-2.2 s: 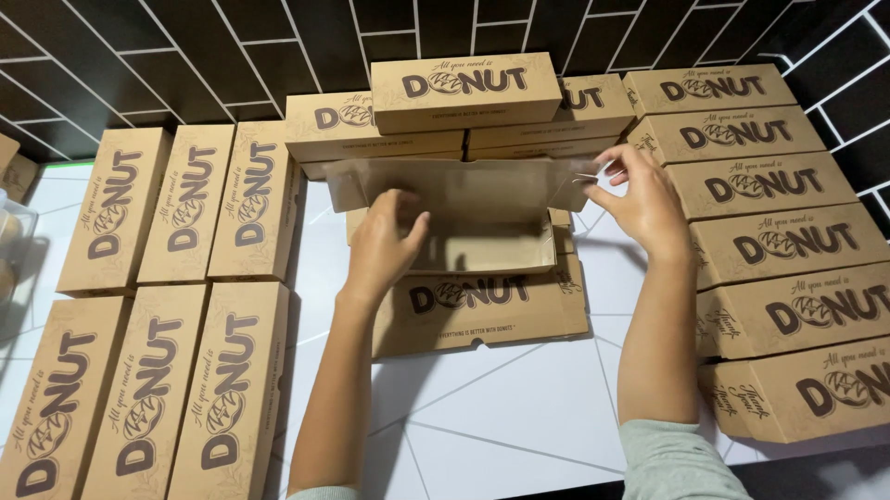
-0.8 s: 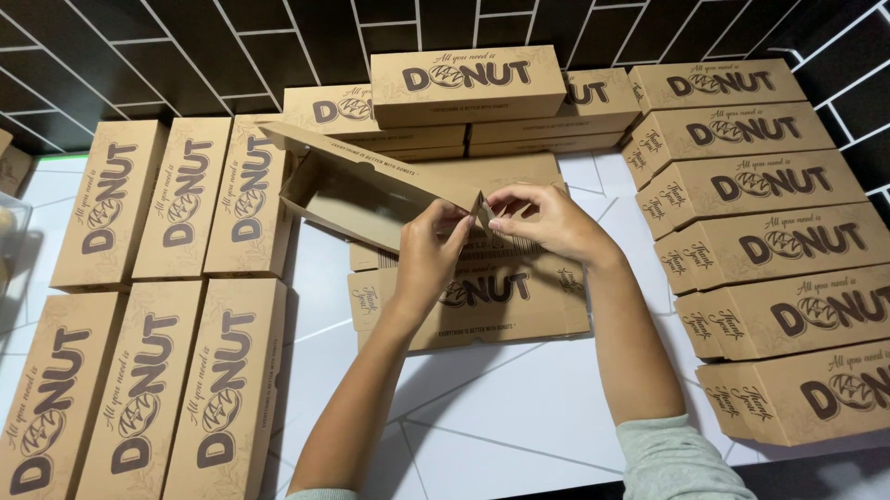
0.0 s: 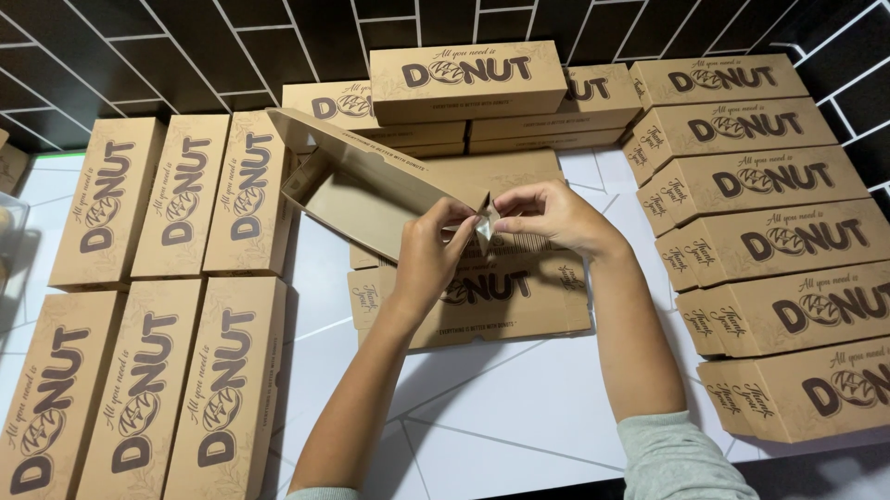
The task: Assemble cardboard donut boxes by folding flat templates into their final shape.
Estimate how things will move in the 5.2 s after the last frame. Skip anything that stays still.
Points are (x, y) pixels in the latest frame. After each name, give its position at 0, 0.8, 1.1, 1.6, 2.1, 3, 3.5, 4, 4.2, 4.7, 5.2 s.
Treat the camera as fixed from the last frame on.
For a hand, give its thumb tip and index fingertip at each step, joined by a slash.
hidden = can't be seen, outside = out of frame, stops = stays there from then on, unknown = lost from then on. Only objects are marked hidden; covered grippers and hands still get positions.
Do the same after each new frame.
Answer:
brown cardboard donut box: (378, 189) (390, 196) (464, 201) (481, 200) (538, 202) (546, 190) (546, 186) (544, 185) (539, 188) (456, 210) (456, 209)
left hand: (478, 220)/(473, 216) (479, 232)/(495, 204) (392, 203)/(393, 163) (371, 189)/(374, 180) (435, 214)/(435, 207) (456, 225)/(453, 206) (457, 228)/(457, 207) (461, 225)/(454, 211) (456, 216)/(443, 203) (345, 197)/(342, 175) (345, 194)/(345, 185)
right hand: (496, 229)/(487, 209) (486, 213)/(504, 218) (561, 172)/(567, 146) (579, 145)/(601, 111) (463, 223)/(468, 229) (472, 216)/(472, 201) (470, 217)/(470, 201) (480, 211)/(475, 201) (473, 206)/(459, 193) (552, 190)/(571, 139) (566, 182)/(561, 176)

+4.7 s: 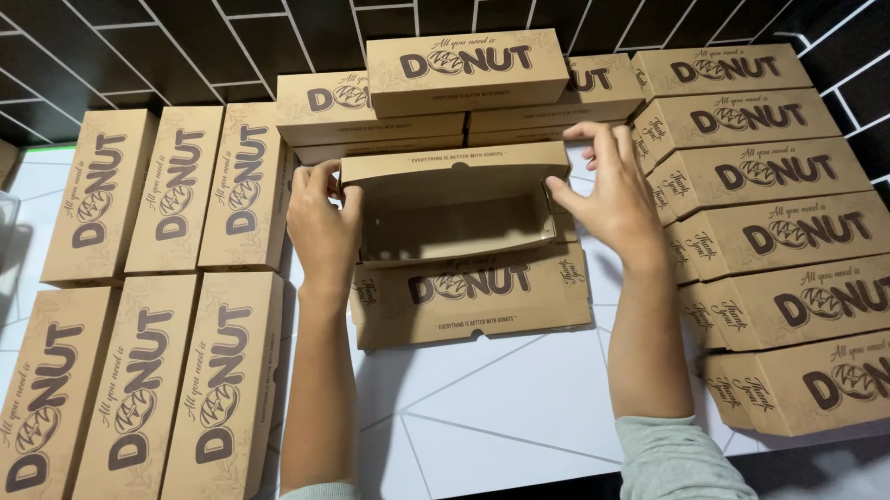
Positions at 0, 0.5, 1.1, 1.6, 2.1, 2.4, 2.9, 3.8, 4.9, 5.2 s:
brown cardboard donut box: (455, 204) (454, 203) (460, 196) (460, 197) (457, 200) (457, 195) (455, 196) (254, 152) (76, 188) (83, 190)
left hand: (342, 191)/(338, 169) (341, 189)/(342, 180) (356, 209)/(366, 159) (380, 194)/(377, 174) (391, 195)/(354, 182) (401, 199)/(377, 167) (414, 201)/(376, 171) (126, 169)/(141, 166) (92, 219)/(23, 227) (66, 227)/(60, 227)
right hand: (552, 184)/(571, 131) (565, 175)/(561, 169) (557, 186)/(540, 148) (538, 175)/(526, 161) (526, 191)/(524, 157) (499, 199)/(499, 164) (470, 209)/(481, 170) (514, 182)/(508, 161) (498, 191)/(491, 197) (503, 185)/(494, 195)

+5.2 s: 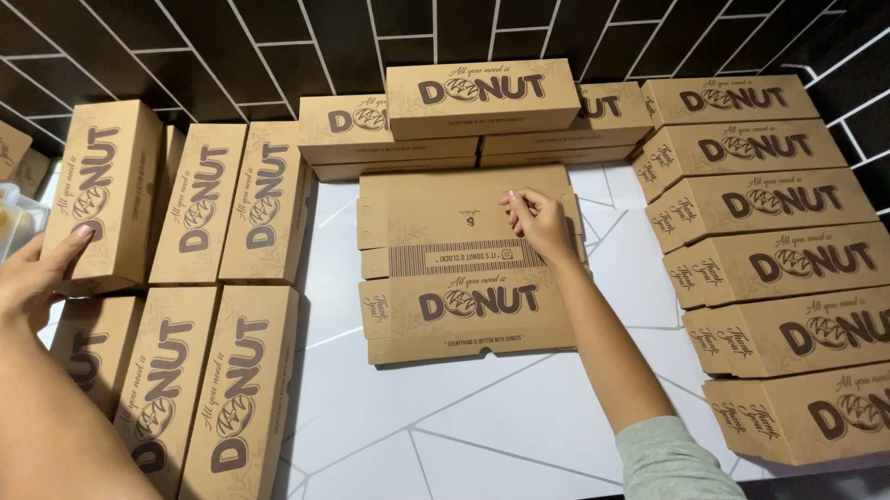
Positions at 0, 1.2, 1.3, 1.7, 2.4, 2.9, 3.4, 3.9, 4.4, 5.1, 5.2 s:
left hand: (87, 227)/(80, 227) (262, 219)/(225, 171) (373, 296)/(367, 242) (442, 345)/(446, 293) (454, 340)/(451, 300) (455, 338)/(450, 298) (457, 338)/(456, 299) (459, 336)/(455, 297) (457, 335)/(453, 298) (440, 337)/(440, 297) (430, 334)/(426, 297)
right hand: (511, 197)/(502, 206) (481, 218)/(475, 216) (467, 234)/(466, 214) (455, 343)/(448, 292) (471, 343)/(461, 296) (471, 341)/(463, 297) (474, 342)/(465, 296) (476, 341)/(465, 297) (476, 342)/(464, 297) (476, 334)/(469, 299) (477, 331)/(475, 300)

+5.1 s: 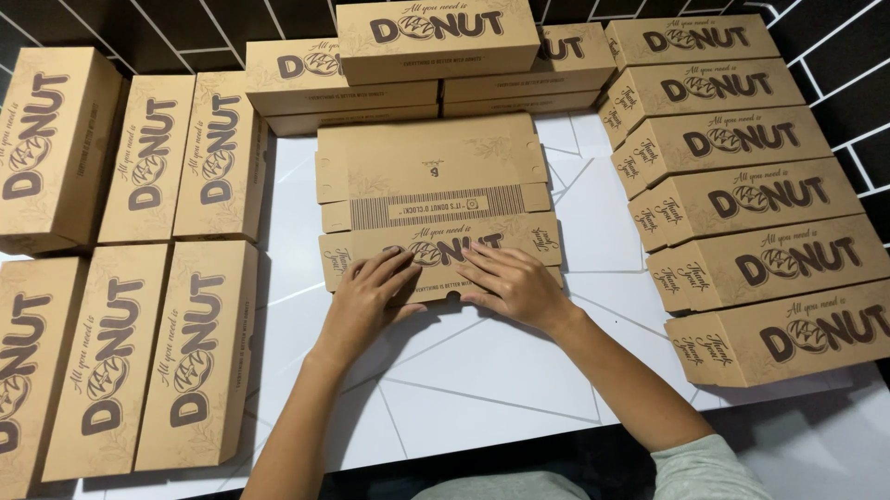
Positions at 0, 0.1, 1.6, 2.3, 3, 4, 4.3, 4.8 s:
cardboard donut box template: (437, 208) (437, 208) (440, 207) (434, 171) (447, 231) (435, 214) stops
left hand: (424, 307)/(422, 268) (413, 305)/(408, 268) (362, 279)/(340, 265) (304, 219)/(309, 212) (317, 145)/(291, 117) (504, 298)/(514, 266) (513, 300)/(520, 265) (527, 298)/(526, 253)
right hand: (460, 302)/(452, 269) (461, 300)/(458, 269) (533, 250)/(524, 234) (578, 175)/(570, 166) (558, 141)/(551, 145) (560, 237)/(575, 257) (557, 252)/(567, 265) (542, 271)/(549, 268)

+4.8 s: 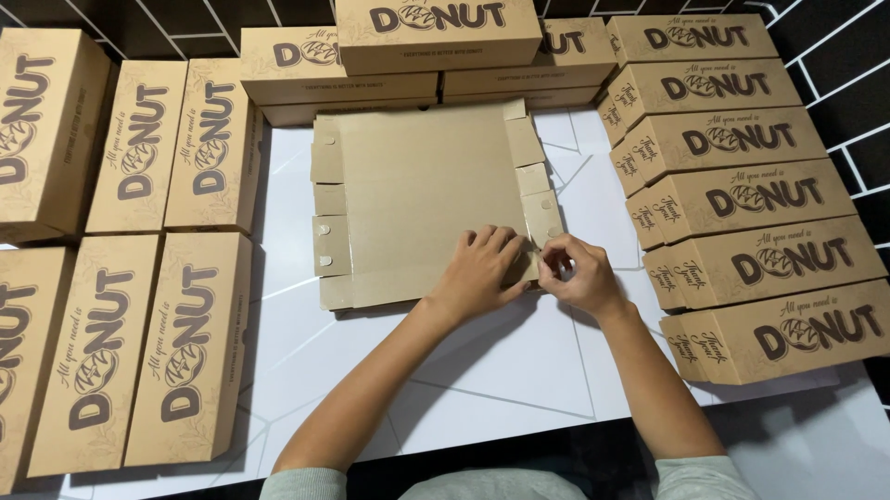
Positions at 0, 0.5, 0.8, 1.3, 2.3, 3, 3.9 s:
cardboard donut box template: (432, 203) (434, 194) (435, 194) (434, 196) (433, 192) (432, 183) (426, 179)
left hand: (522, 287)/(522, 242) (404, 292)/(410, 258) (321, 296)/(323, 289) (333, 291)/(338, 287) (369, 288)/(350, 261) (475, 260)/(494, 231) (529, 239)/(536, 213)
right hand: (538, 261)/(545, 257) (543, 238)/(540, 237) (547, 236)/(543, 234) (546, 238)/(541, 235) (551, 240)/(540, 231) (549, 229)/(547, 227) (556, 219)/(548, 227)

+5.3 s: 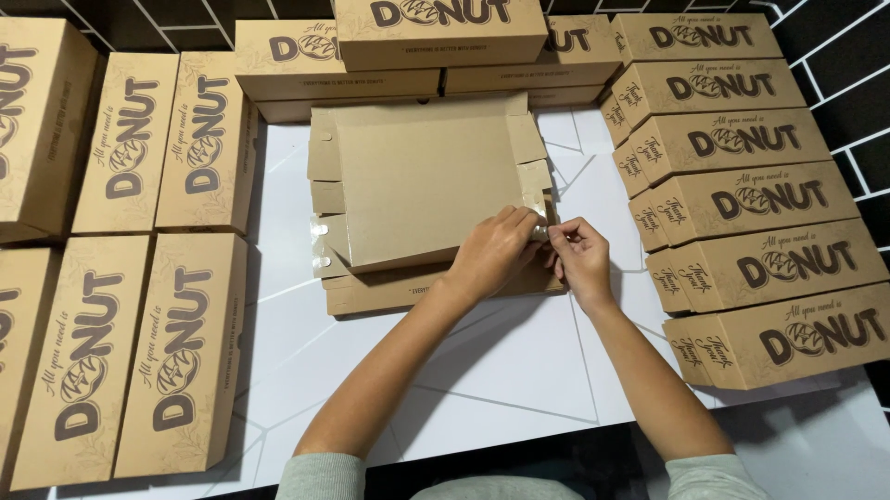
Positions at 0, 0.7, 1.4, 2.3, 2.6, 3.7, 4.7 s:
left hand: (531, 248)/(532, 230) (301, 251)/(304, 260) (331, 242)/(336, 251) (303, 184)/(291, 204) (303, 170)/(337, 194) (335, 199)/(327, 193) (331, 177)/(340, 152)
right hand: (553, 230)/(553, 235) (382, 264)/(377, 259) (359, 263)/(337, 244) (535, 162)/(542, 179) (546, 152)/(521, 185) (520, 164)/(534, 163) (537, 153)/(536, 157)

